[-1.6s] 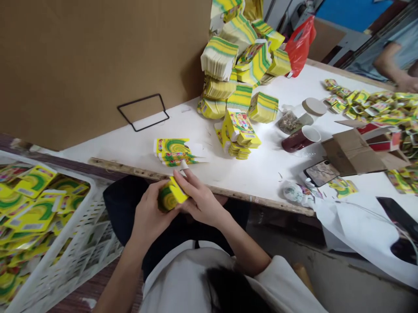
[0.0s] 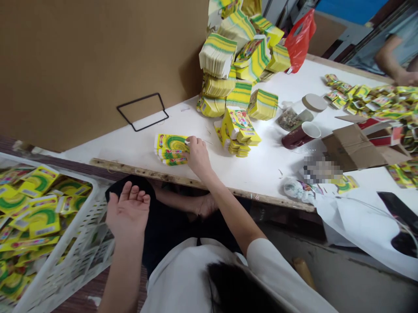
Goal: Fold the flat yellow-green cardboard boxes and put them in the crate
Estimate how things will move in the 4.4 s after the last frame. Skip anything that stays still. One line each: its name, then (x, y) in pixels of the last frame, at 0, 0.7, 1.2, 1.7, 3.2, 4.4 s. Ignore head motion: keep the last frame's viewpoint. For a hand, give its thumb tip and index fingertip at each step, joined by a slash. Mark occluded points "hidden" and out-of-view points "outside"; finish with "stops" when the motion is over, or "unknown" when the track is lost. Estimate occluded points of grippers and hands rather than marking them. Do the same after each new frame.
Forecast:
yellow-green cardboard box: (173, 144) (150, 196) (137, 198) (157, 184) (176, 196) hidden
left hand: (115, 191)/(130, 184) (151, 193)/(151, 175) (131, 201)/(147, 188) (132, 190)/(142, 181) (184, 206)/(173, 181) (84, 198)/(108, 192)
right hand: (187, 151)/(185, 143) (168, 200)/(176, 180) (152, 236)/(156, 181) (186, 186)/(176, 183) (185, 205)/(179, 198) (185, 151)/(185, 142)

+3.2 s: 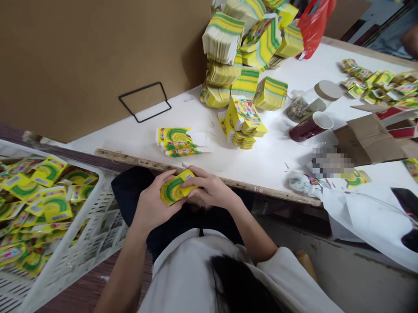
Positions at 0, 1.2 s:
left hand: (186, 197)/(175, 172) (89, 186)/(112, 182)
right hand: (187, 195)/(181, 189) (187, 143)/(187, 133)

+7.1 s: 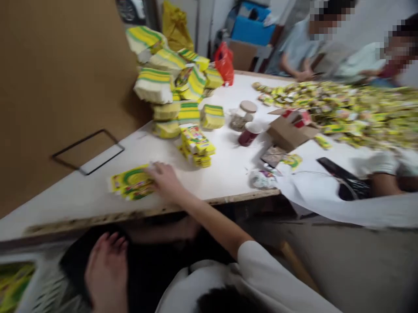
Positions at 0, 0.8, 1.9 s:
yellow-green cardboard box: (135, 181) (135, 189) (137, 188)
left hand: (110, 234)/(111, 233) (114, 246)/(113, 242) (126, 243)/(126, 237)
right hand: (147, 185)/(142, 170) (148, 199)/(133, 178) (156, 184)/(149, 178)

